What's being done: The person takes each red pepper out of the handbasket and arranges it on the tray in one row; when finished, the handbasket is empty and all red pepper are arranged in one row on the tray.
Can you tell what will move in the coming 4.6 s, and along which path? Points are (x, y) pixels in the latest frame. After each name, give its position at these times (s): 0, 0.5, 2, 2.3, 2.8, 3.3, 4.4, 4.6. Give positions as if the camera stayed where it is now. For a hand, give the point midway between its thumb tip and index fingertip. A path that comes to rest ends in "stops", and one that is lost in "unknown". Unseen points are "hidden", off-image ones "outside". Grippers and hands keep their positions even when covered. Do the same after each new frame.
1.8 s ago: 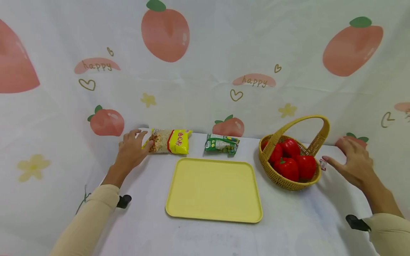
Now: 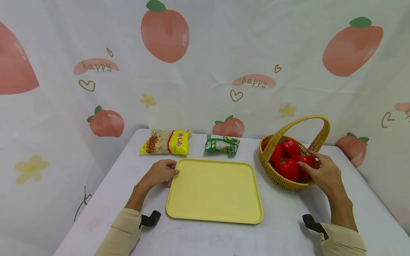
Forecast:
red bell pepper: (307, 167) (307, 167) (280, 156) (263, 160) (240, 167) (221, 170) (192, 168) (189, 168)
right hand: (305, 157) (306, 157) (286, 155) (268, 159) (244, 167) (224, 169) (194, 167) (191, 167)

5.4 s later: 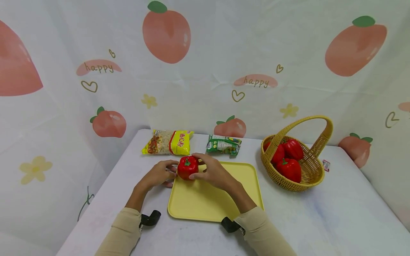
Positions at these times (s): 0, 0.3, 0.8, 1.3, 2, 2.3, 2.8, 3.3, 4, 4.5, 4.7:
red bell pepper: (290, 171) (290, 171) (290, 171) (290, 171) (290, 171) (290, 171) (290, 171) (288, 169) (288, 169) (293, 163) (293, 161)
right hand: (188, 166) (188, 166) (200, 164) (221, 159) (255, 155) (273, 153) (288, 157) (287, 161) (287, 163) (295, 157) (298, 155)

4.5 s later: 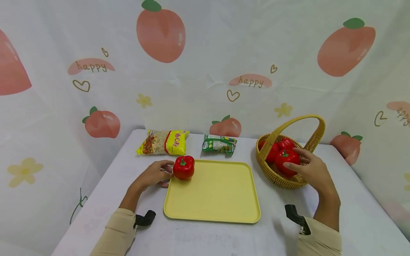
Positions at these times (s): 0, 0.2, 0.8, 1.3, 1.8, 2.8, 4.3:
red bell pepper: (288, 161) (288, 160) (283, 156) (264, 154) (245, 158) (214, 165) (205, 169)
right hand: (289, 155) (292, 153) (290, 151) (269, 152) (249, 156) (217, 164) (207, 167)

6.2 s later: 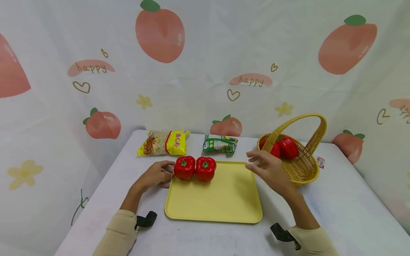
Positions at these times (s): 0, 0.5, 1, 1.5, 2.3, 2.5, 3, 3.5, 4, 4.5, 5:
red bell pepper: (289, 148) (289, 148) (289, 148) (289, 149) (288, 149) (289, 148) (289, 149) (291, 148) (293, 151) (292, 154) (285, 160)
right hand: (246, 162) (281, 152) (289, 138) (286, 136) (284, 141) (283, 142) (284, 143) (289, 145) (295, 148) (296, 154) (292, 159)

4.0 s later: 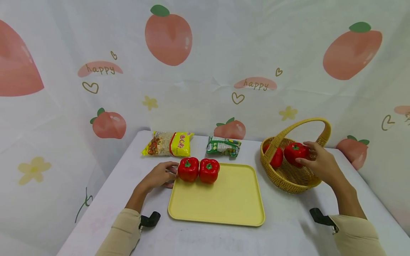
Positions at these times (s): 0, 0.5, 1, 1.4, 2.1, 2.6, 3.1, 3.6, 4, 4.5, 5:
red bell pepper: (297, 154) (296, 158) (289, 164) (276, 165) (252, 168) (243, 170) (236, 171) (233, 172) stops
right hand: (299, 152) (300, 158) (296, 163) (282, 165) (257, 168) (248, 170) (241, 170) (237, 172) stops

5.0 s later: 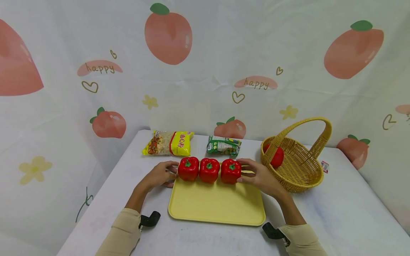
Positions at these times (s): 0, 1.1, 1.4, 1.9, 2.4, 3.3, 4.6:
right hand: (235, 171) (245, 168) (262, 166) (284, 153) (288, 146) (279, 149) (286, 151)

